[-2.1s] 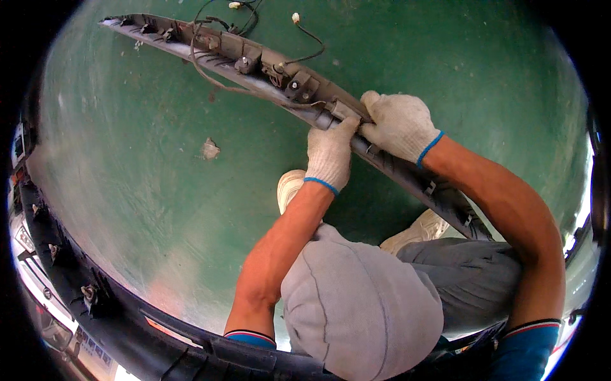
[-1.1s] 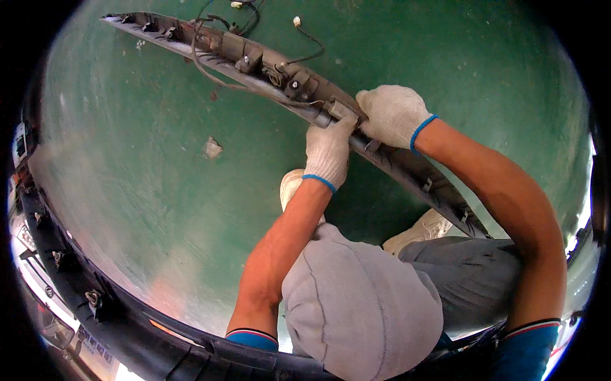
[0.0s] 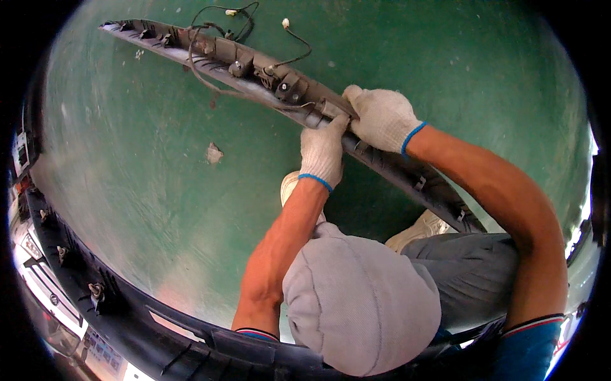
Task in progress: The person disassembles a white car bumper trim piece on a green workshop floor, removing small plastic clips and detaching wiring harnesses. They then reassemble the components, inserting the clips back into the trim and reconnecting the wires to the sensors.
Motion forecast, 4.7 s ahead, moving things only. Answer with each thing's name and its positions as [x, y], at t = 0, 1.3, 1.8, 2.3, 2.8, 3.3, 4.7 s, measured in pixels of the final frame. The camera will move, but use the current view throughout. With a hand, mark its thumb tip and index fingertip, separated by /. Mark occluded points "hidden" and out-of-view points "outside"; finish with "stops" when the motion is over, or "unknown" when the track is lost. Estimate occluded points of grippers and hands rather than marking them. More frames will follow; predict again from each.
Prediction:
white car trim piece: [305, 101] [307, 101] [308, 101] [305, 101] [292, 85] stops
small clear plastic lamp housing: [334, 110] [345, 105] [354, 102] [373, 75] [369, 79] [366, 88] [400, 78]
left hand: [343, 119]/[336, 121] [340, 123]/[337, 116] [336, 123]/[334, 117] [335, 127]/[335, 122] [337, 100]/[330, 83] [353, 92]/[348, 84] [346, 90]/[344, 84]
right hand: [359, 118]/[358, 105] [350, 112]/[339, 100] [353, 112]/[346, 98] [378, 81]/[362, 66] [374, 92]/[356, 72] [361, 90]/[356, 90] [410, 91]/[392, 81]

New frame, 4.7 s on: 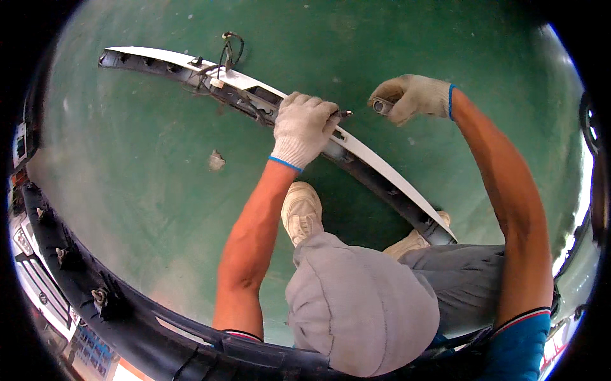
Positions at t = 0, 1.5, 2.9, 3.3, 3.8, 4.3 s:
small clear plastic lamp housing: [383, 107] [378, 105] hidden hidden hidden [368, 128]
right hand: [391, 119]/[376, 109] [395, 116]/[387, 100] [349, 117]/[357, 112] [350, 115]/[359, 112] [351, 119]/[357, 116] [343, 113]/[356, 128]

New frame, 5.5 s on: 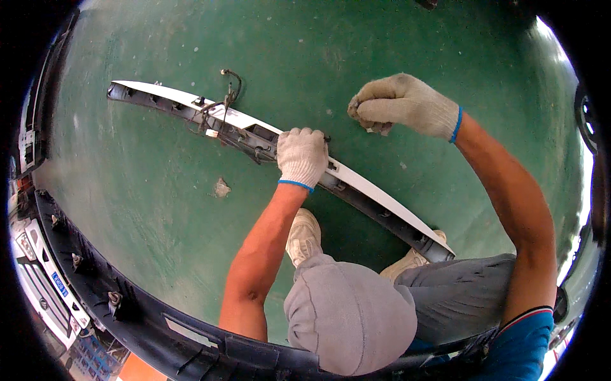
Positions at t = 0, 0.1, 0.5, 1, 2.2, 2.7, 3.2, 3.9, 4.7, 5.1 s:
white car trim piece: [277, 144] [275, 144] [290, 145] stops
black wiring harness: [215, 108] [214, 107] [214, 108] [213, 109] [205, 141] [200, 115] stops
tiny light bulb: hidden hidden hidden [421, 143] [422, 161] [427, 160] hidden hidden hidden hidden
left hand: [323, 145]/[316, 139] [324, 146]/[316, 137] [285, 158]/[282, 147] [264, 173]/[264, 169] [241, 195]/[239, 181] [265, 171]/[262, 162] [271, 152]/[268, 142] [295, 193]/[294, 186] [326, 204]/[323, 195] [314, 168]/[352, 136]
right hand: [359, 109]/[356, 114] [359, 112]/[359, 118] [371, 119]/[375, 125] [430, 148]/[434, 152] [426, 168]/[427, 166] [432, 165]/[437, 166] [419, 139]/[420, 136] [438, 153]/[434, 140] [428, 133]/[426, 127] [503, 103]/[499, 102]

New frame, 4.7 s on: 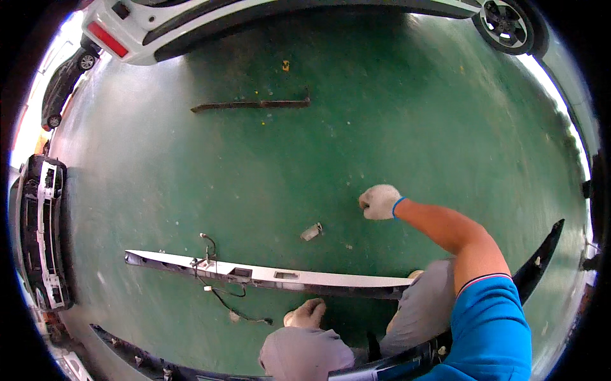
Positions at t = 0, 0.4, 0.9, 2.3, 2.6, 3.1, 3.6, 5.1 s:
left hand: [321, 307]/[318, 302] [260, 299]/[277, 273] outside/[338, 359] [404, 330]/[418, 328] [419, 328]/[425, 331] [428, 315]/[429, 317] [397, 306]/[401, 305] [426, 330]/[417, 327]
right hand: [369, 213]/[367, 209] [410, 138]/[409, 138] [528, 128]/[527, 132] unknown

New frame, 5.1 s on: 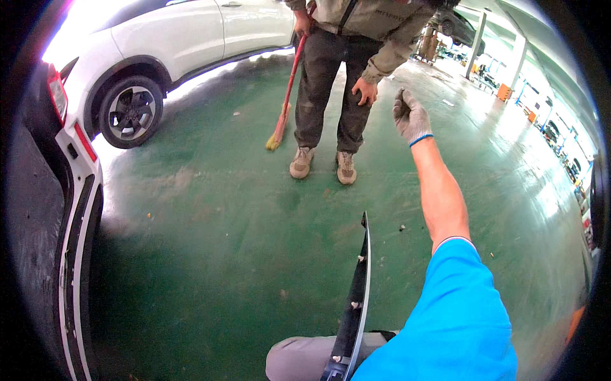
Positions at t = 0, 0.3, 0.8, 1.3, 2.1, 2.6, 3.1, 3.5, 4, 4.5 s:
right hand: [405, 92]/[401, 91] [416, 96]/[413, 98] [528, 131]/[525, 133] [515, 117]/[512, 120] [399, 96]/[395, 97] [386, 96]/[390, 89] unknown

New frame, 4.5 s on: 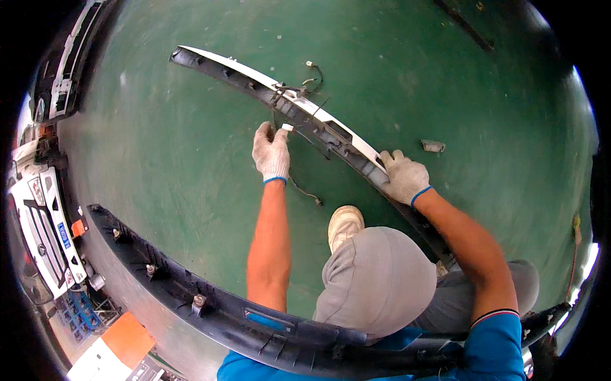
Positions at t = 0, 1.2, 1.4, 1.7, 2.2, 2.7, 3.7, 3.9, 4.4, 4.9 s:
white car trim piece: [344, 143] [367, 146] [368, 146] [366, 145] [367, 149] [370, 155] [373, 166] stops
black wiring harness: [278, 110] [268, 102] [267, 100] [269, 97] [293, 99] [298, 113] [308, 88] [304, 95] [313, 113] [313, 113]
left hand: [282, 129]/[267, 124] [262, 107]/[266, 107] [261, 107]/[267, 107] [264, 104]/[267, 104] [292, 102]/[279, 99] [264, 109]/[253, 107] [292, 93]/[296, 82] [290, 105]/[287, 95] [285, 136]/[269, 124] [307, 133]/[310, 128]
right hand: [389, 177]/[389, 160] [431, 182]/[421, 163] [430, 182]/[420, 164] [429, 182]/[418, 165] [420, 183]/[410, 164] [417, 188]/[408, 170] [423, 204]/[415, 195] [425, 201]/[416, 192] [424, 200]/[418, 192] [425, 205]/[419, 198]

